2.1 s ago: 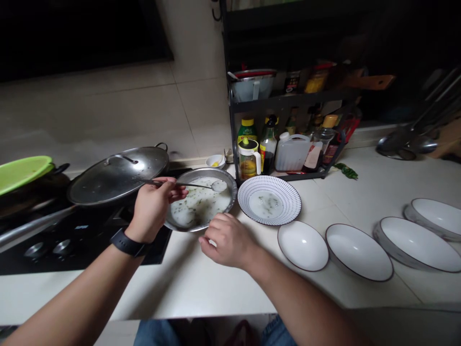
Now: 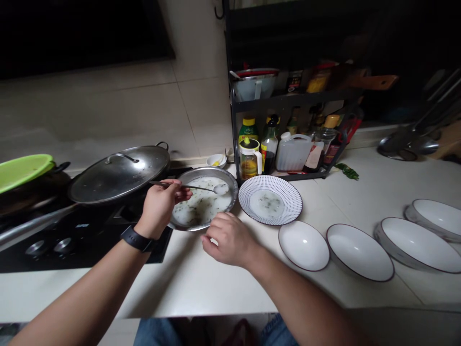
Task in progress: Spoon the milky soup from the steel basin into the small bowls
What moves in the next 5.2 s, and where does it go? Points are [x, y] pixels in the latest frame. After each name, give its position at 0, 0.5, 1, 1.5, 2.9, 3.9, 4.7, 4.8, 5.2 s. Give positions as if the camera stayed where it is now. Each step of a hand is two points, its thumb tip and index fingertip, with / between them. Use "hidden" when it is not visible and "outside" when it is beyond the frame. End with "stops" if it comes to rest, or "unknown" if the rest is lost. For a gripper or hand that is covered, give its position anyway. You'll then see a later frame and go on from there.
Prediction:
long-handled metal spoon: [192, 186] [212, 180] [244, 195] [199, 181] [203, 181] [194, 182] [186, 191] [186, 189] [191, 181]
left hand: [183, 181]/[179, 182] [205, 174]/[200, 174] [241, 204]/[245, 201] [194, 182]/[192, 180] [194, 176]/[190, 175] [187, 179]/[184, 179] [179, 186]/[176, 187] [178, 184]/[175, 185] [182, 176]/[179, 177]
right hand: [202, 236]/[212, 242] [202, 238]/[210, 241] [203, 239]/[202, 229] [201, 239]/[210, 240] stops

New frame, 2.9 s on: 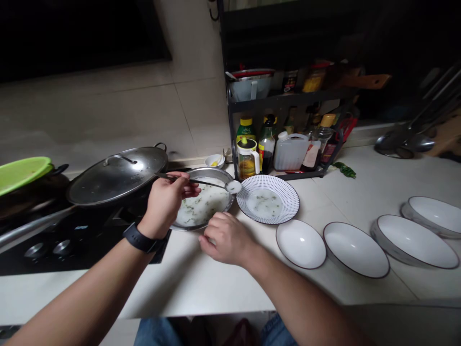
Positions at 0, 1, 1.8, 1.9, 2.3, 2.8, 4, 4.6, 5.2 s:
long-handled metal spoon: [200, 182] [192, 182] [184, 192] [184, 190] [189, 181] [230, 187] [177, 192] [182, 194] [199, 181]
left hand: [191, 176]/[187, 176] [185, 179]/[181, 179] [177, 187]/[174, 188] [176, 185]/[172, 186] [179, 177]/[176, 178] [226, 183]/[223, 183] [172, 193]/[171, 193] [171, 191]/[168, 190] [188, 176]/[185, 175]

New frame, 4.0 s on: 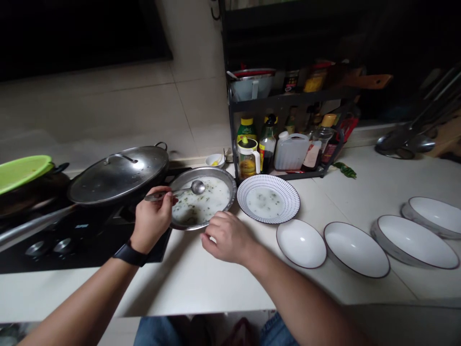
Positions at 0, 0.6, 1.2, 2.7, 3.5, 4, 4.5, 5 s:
long-handled metal spoon: [177, 191] [182, 193] [200, 180] [183, 181] [185, 184] [217, 185] [245, 203] [191, 188]
left hand: [172, 193]/[171, 193] [171, 190]/[168, 189] [189, 175]/[186, 174] [179, 180]/[177, 179] [177, 179]/[173, 180] [212, 178]/[206, 179] [233, 219]/[243, 212] [186, 185]/[183, 185]
right hand: [201, 235]/[210, 240] [201, 235]/[210, 240] [201, 235]/[210, 239] [201, 235]/[209, 239] [201, 234]/[209, 240] [202, 235]/[207, 236] [201, 233]/[196, 218] [201, 234]/[209, 238]

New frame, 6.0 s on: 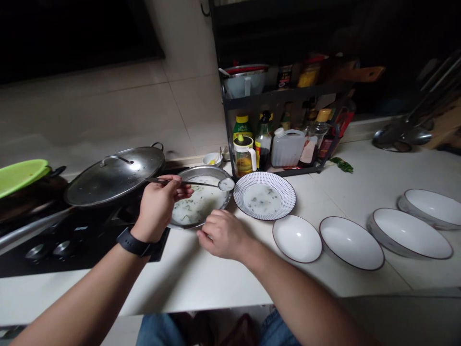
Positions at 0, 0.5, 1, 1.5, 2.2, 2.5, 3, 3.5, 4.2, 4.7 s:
long-handled metal spoon: [193, 183] [228, 192] [231, 198] [180, 187] [178, 191] [183, 181] [226, 185] [206, 180] [173, 189] [174, 185]
left hand: [183, 178]/[179, 179] [223, 196]/[224, 192] [224, 207]/[229, 200] [176, 187]/[174, 186] [169, 185]/[165, 186] [174, 177]/[170, 177] [223, 185]/[221, 182] [199, 189]/[199, 181] [168, 186]/[168, 187] [162, 182]/[158, 181]
right hand: [198, 232]/[207, 237] [200, 233]/[199, 225] [201, 232]/[197, 222] [199, 232]/[207, 237] [198, 232]/[207, 237] [198, 233]/[206, 236] [200, 233]/[202, 231] [199, 232]/[204, 232] [198, 231]/[206, 236] [199, 231]/[207, 237]

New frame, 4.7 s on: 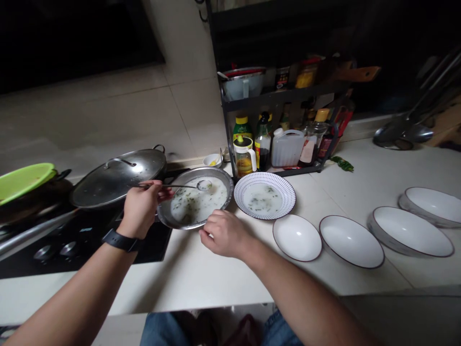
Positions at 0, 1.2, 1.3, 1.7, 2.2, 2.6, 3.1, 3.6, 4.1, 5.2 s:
long-handled metal spoon: [176, 186] [244, 201] [240, 201] [181, 182] [181, 192] [179, 189] [198, 178] [230, 186] [221, 183] [180, 190]
left hand: [164, 183]/[160, 182] [234, 216]/[245, 212] [229, 215]/[239, 210] [174, 180]/[171, 180] [177, 190]/[175, 190] [171, 187]/[168, 185] [190, 174]/[186, 175] [228, 185]/[225, 183] [216, 187]/[215, 182] [171, 186]/[168, 186]

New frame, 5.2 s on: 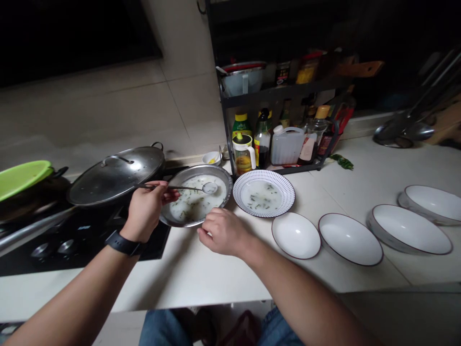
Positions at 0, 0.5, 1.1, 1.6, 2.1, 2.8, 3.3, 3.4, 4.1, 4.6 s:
long-handled metal spoon: [179, 187] [198, 176] [235, 194] [178, 187] [181, 190] [203, 179] [236, 191] [242, 195] [182, 191] [181, 191]
left hand: [169, 184]/[166, 184] [189, 171]/[185, 171] [227, 203]/[235, 202] [172, 184]/[171, 185] [174, 187]/[171, 188] [194, 173]/[190, 174] [230, 198]/[235, 195] [231, 209]/[241, 206] [178, 190]/[176, 190] [172, 187]/[169, 187]
right hand: [199, 230]/[207, 235] [199, 230]/[205, 233] [200, 231]/[200, 220] [199, 230]/[206, 235] [198, 230]/[207, 235] [198, 231]/[205, 233] [200, 229]/[196, 214] [200, 227]/[192, 207] [198, 230]/[206, 234] [198, 230]/[207, 235]

